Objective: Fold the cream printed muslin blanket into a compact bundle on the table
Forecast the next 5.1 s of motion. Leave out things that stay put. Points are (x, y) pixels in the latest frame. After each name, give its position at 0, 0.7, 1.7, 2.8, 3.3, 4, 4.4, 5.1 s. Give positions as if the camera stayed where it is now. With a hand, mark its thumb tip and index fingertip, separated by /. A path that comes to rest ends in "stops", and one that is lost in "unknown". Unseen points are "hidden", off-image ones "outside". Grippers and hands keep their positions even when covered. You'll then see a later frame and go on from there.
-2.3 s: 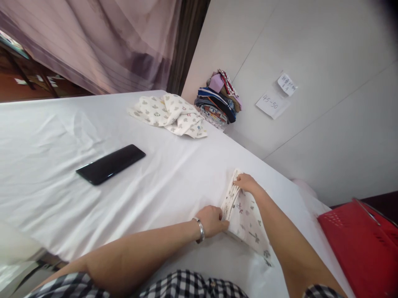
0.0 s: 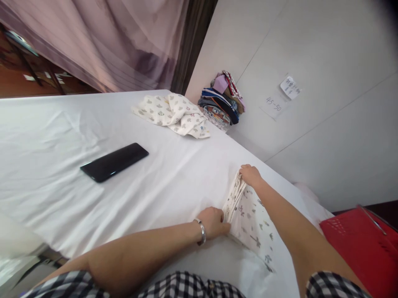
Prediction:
right hand: (244, 176)/(241, 176) (245, 176)/(242, 178) (239, 172)/(236, 171) (240, 177)/(239, 173) (251, 186)/(251, 181) (265, 191)/(269, 189) (265, 192)/(265, 192) (262, 184)/(263, 179)

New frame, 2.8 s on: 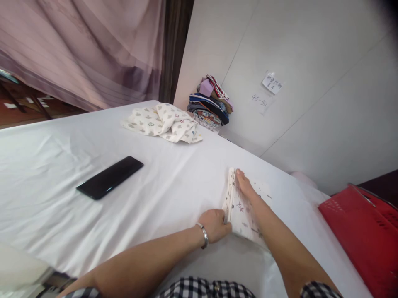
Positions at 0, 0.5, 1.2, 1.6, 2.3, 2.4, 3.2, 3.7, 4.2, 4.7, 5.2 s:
left hand: (228, 223)/(223, 224) (228, 224)/(223, 224) (228, 224)/(223, 225) (228, 223)/(223, 226) (228, 223)/(223, 226) (228, 223)/(223, 225) (229, 223)/(224, 224) (232, 223)/(223, 224) (233, 204)/(230, 205) (236, 205)/(229, 205) unknown
right hand: (236, 174)/(235, 170) (248, 181)/(248, 176) (262, 184)/(265, 181) (262, 186)/(263, 185) (258, 178)/(259, 173) (246, 177)/(247, 170) (240, 182)/(241, 176) (235, 205)/(236, 191) (237, 205)/(239, 192) (240, 203)/(240, 193) (242, 206)/(238, 200)

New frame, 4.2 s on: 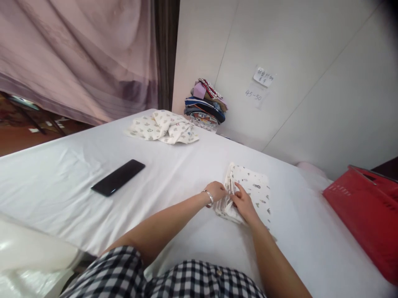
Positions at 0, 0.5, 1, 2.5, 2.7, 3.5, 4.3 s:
right hand: (232, 194)/(234, 183) (233, 192)/(235, 183) (236, 194)/(232, 190) (234, 199)/(231, 192) (234, 198)/(231, 192) (229, 203)/(225, 197) (236, 199)/(234, 191)

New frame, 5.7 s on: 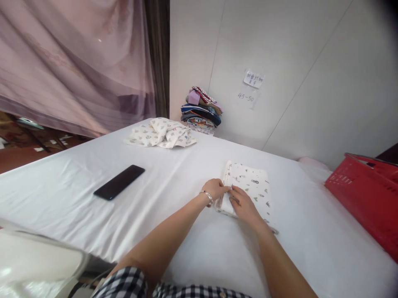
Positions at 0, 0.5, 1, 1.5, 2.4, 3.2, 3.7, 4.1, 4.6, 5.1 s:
left hand: (229, 188)/(223, 191) (227, 190)/(225, 194) (229, 178)/(230, 182) (230, 182)/(232, 181) (228, 183)/(227, 183) (229, 180)/(232, 181) (228, 184)/(227, 183) (227, 179)/(227, 181) (228, 180)/(230, 184) (228, 176)/(228, 184)
right hand: (233, 199)/(227, 190) (237, 192)/(234, 189) (231, 177)/(233, 180) (232, 176)/(232, 180) (234, 178)/(234, 180) (230, 175)/(231, 180) (232, 178)/(233, 181) stops

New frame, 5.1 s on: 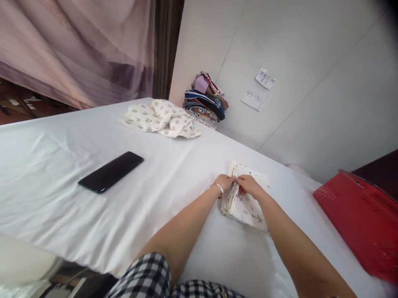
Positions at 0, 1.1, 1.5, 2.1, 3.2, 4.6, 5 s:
left hand: (234, 177)/(232, 185) (233, 163)/(230, 163) (234, 164)/(230, 165) (234, 162)/(233, 163) (232, 182)/(228, 178) (248, 196)/(239, 200) (250, 206)/(240, 205)
right hand: (235, 180)/(237, 184) (234, 181)/(234, 185) (261, 173)/(258, 174) (264, 176)/(263, 181) (241, 217)/(238, 202) (236, 166)/(236, 162) (235, 166)/(236, 163)

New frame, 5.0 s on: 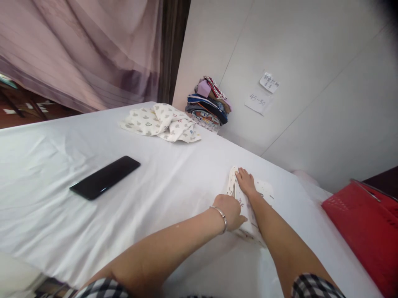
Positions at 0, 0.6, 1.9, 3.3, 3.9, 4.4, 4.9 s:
left hand: (251, 220)/(240, 218) (243, 249)/(244, 213) (240, 201)/(233, 193) (236, 202)/(223, 189) (233, 205)/(224, 194) (231, 209)/(226, 198) (237, 201)/(223, 195)
right hand: (237, 173)/(238, 169) (239, 174)/(240, 170) (280, 227)/(281, 220) (245, 240)/(247, 216) (240, 184)/(241, 175) (233, 179)/(235, 173) (258, 184)/(262, 180)

